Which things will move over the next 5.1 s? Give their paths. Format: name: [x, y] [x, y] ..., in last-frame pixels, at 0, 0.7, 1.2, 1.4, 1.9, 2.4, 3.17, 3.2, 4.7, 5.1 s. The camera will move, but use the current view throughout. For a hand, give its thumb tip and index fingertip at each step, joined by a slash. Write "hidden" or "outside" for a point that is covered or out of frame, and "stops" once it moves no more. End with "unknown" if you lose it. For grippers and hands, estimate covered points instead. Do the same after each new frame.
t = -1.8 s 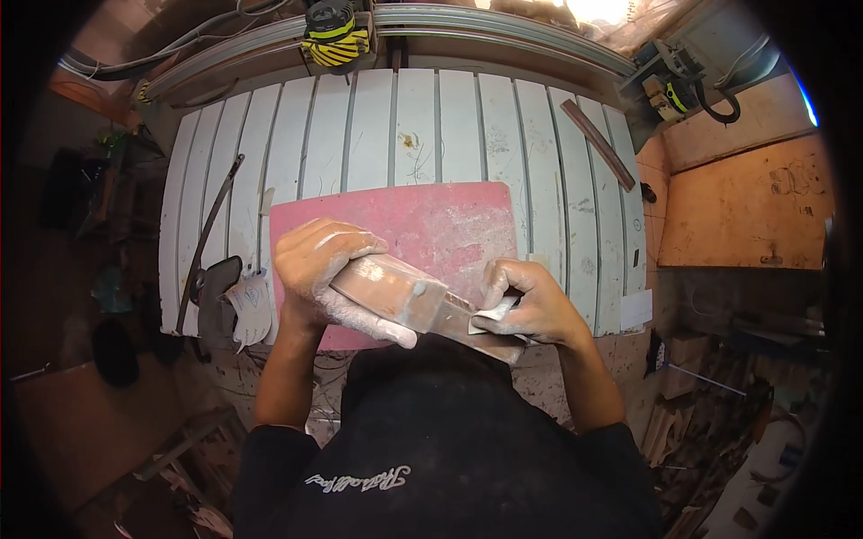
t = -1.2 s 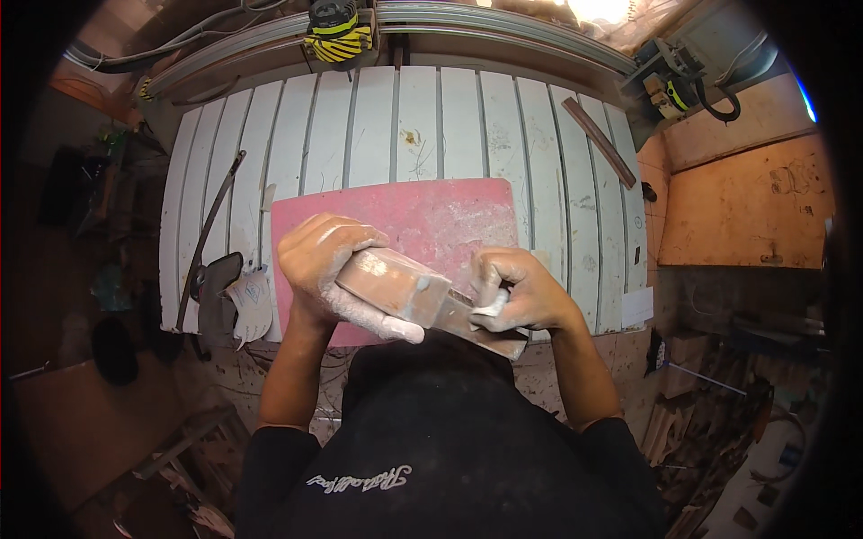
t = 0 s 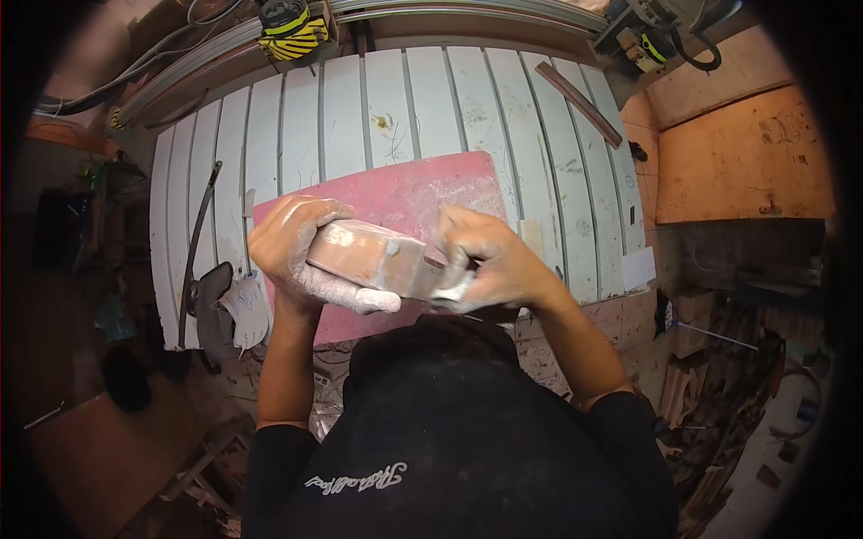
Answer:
dusty carved wooden piece: [394, 267] [388, 270] [389, 268] [391, 268] [390, 269] [390, 263] [380, 261] [381, 263] [378, 279] [374, 280]
folded white sandpaper: [453, 287] [450, 284] [449, 281] [466, 285] [473, 286] [457, 264] [445, 264] [448, 265] [476, 274] [474, 275]
left hand: [388, 266]/[335, 218] [389, 271]/[333, 221] [389, 267]/[335, 218] [387, 265]/[336, 218] [399, 287]/[334, 220] [398, 282]/[331, 211] [392, 294]/[324, 219] [391, 296]/[323, 219] [412, 275]/[339, 257] [381, 276]/[341, 250]
right hand: [435, 315]/[466, 285] [437, 311]/[460, 284] [439, 305]/[463, 279] [440, 304]/[461, 279] [449, 312]/[472, 278] [449, 294]/[467, 254] [440, 290]/[464, 250] [442, 294]/[464, 252] [449, 273]/[481, 266] [449, 276]/[480, 269]

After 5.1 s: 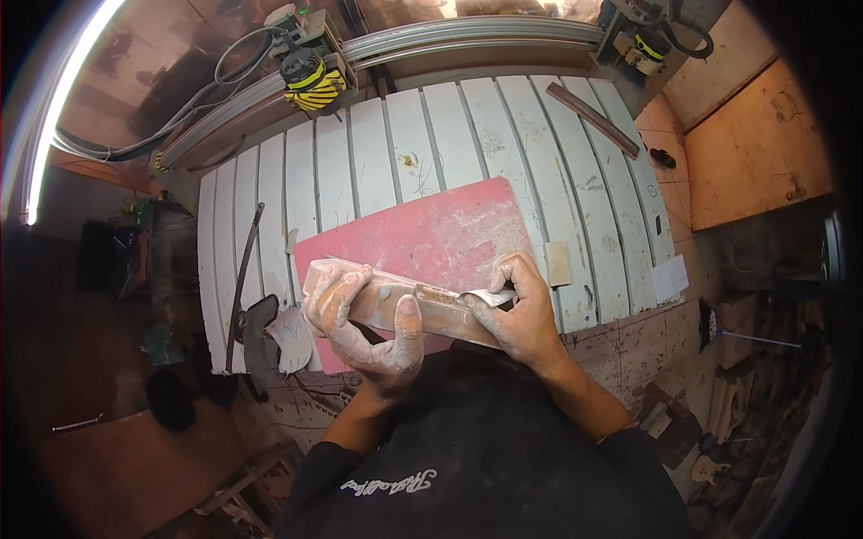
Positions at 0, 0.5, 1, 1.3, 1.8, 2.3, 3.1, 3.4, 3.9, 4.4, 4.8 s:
dusty carved wooden piece: [396, 303] [403, 319] [388, 289] [393, 294] [393, 290] [393, 286] [395, 280] stops
folded white sandpaper: [491, 296] [495, 276] [436, 305] [444, 311] [454, 311] [452, 311] [448, 303] [448, 282] [451, 284] [453, 280] [446, 301]
left hand: [400, 299]/[362, 277] [368, 281]/[366, 272] [376, 279]/[377, 264] [370, 284]/[374, 268] [368, 276]/[376, 262] [371, 275]/[376, 257] [365, 263]/[377, 251] stops
right hand: [468, 298]/[495, 290] [469, 288]/[473, 274] [410, 294]/[426, 294] [415, 293]/[432, 294] [416, 302]/[441, 300] [417, 295]/[441, 293] [416, 280]/[438, 279] [410, 286]/[434, 283] [411, 281]/[435, 278] [415, 278]/[437, 275] [414, 286]/[435, 286]

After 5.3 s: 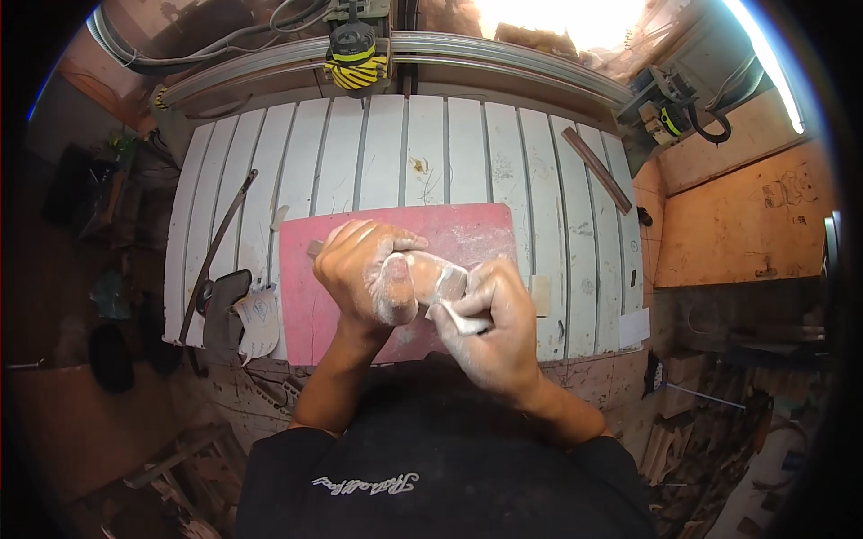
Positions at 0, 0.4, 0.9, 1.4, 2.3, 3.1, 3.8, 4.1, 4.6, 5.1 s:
folded white sandpaper: [465, 321] [476, 279] [483, 286] [487, 296] [477, 315] [483, 290] [484, 285] [477, 300] [469, 318] [464, 329]
left hand: [411, 258]/[412, 249] [402, 262]/[403, 248] [395, 260]/[402, 247] [396, 253]/[402, 245] [395, 255]/[402, 247] [394, 265]/[402, 253] [399, 266]/[404, 254] stops
right hand: [438, 298]/[467, 303] [439, 283]/[464, 285] [444, 285]/[474, 291] [446, 291]/[473, 298] [451, 288]/[477, 293] [440, 296]/[470, 298] [442, 294]/[471, 300] [437, 298]/[466, 299] [440, 300]/[468, 300] [439, 307]/[466, 308]

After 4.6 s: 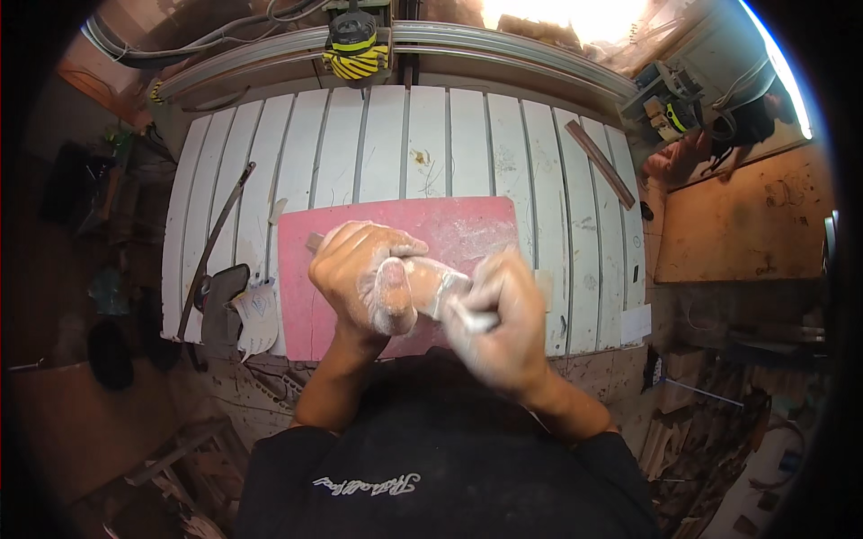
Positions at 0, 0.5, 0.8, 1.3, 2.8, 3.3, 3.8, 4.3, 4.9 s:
folded white sandpaper: [475, 318] [469, 330] [482, 301] [482, 282] [463, 325] [479, 282] [477, 286] [463, 333] [488, 289]
left hand: [406, 266]/[409, 254] [404, 268]/[407, 254] [405, 266]/[409, 252] [401, 269]/[405, 255] [406, 266]/[411, 250] [397, 264]/[404, 249] [391, 269]/[402, 252] [393, 264]/[403, 251] [387, 256]/[401, 246]

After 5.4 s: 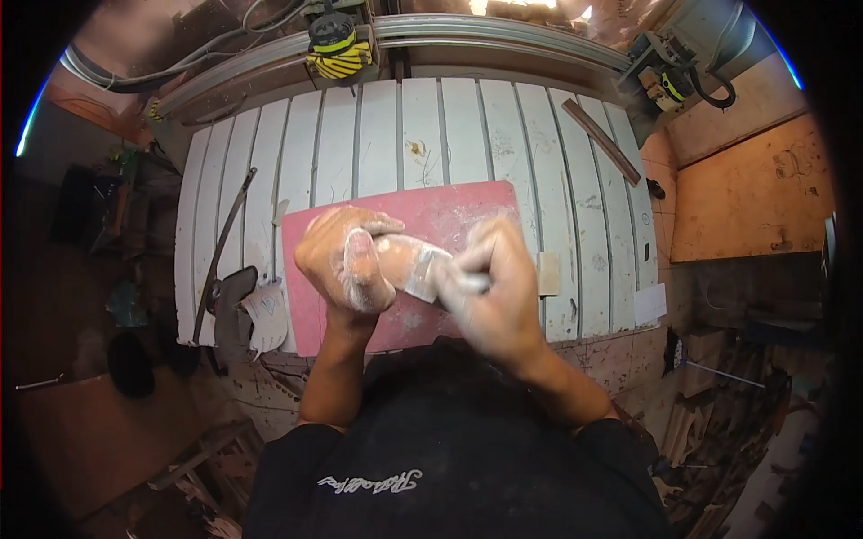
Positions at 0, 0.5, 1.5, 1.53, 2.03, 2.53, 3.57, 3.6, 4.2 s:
dusty carved wooden piece: [414, 267] [419, 284] [417, 322] [418, 322] [414, 312] [421, 310] [416, 262] stops
folded white sandpaper: [468, 280] [478, 222] [495, 318] [495, 317] [500, 311] [500, 301] [446, 263] [445, 262] [426, 234]
left hand: [363, 239]/[384, 232] [355, 253]/[374, 240] [403, 309]/[381, 284] [404, 309]/[381, 282] [388, 294]/[373, 268] [386, 287]/[377, 269] [455, 278]/[413, 222] stops
right hand: [429, 277]/[458, 277] [444, 229]/[473, 234] [467, 318]/[485, 312] [468, 317]/[486, 311] [472, 309]/[491, 306] [474, 303]/[488, 297] [416, 255]/[432, 249] [416, 259]/[433, 252] [410, 252]/[435, 243]

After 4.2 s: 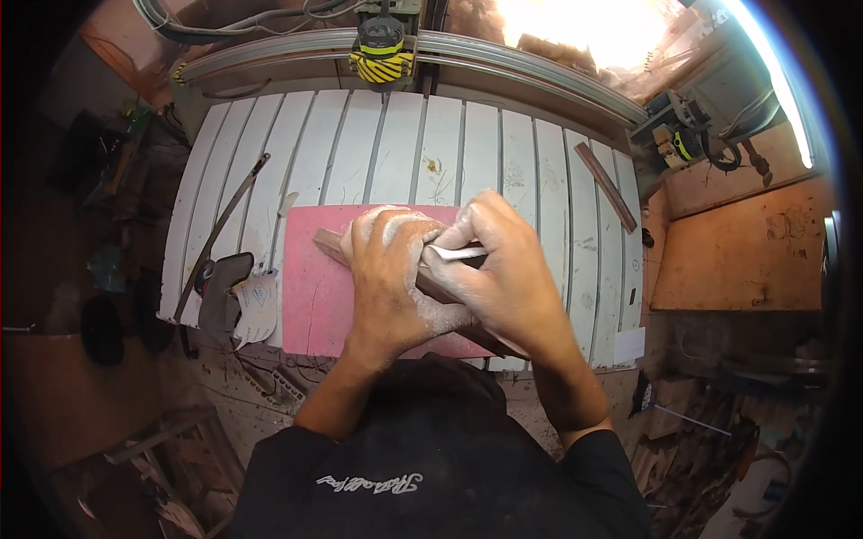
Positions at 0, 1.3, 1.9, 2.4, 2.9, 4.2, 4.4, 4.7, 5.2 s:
dusty carved wooden piece: [437, 279] [440, 271] [439, 275] [437, 279] [437, 282] [446, 270] [447, 272] [450, 268] [456, 278]
folded white sandpaper: [457, 252] [483, 264] [460, 241] [457, 240] [461, 251] [477, 282] [486, 267] [471, 300] [523, 279]
left hand: [468, 293]/[443, 235] [470, 293]/[444, 229] [468, 291]/[444, 226] [469, 293]/[443, 227] [470, 298]/[442, 231] [429, 246]/[433, 234] [430, 246]/[434, 234] [428, 246]/[433, 232] [458, 270]/[439, 229]
right hand: [439, 267]/[464, 261] [447, 265]/[471, 258] [435, 256]/[464, 247] [438, 256]/[464, 249] [438, 268]/[466, 257] [456, 284]/[472, 283] [466, 273]/[479, 269] [455, 277]/[474, 279] [498, 273]/[512, 276]

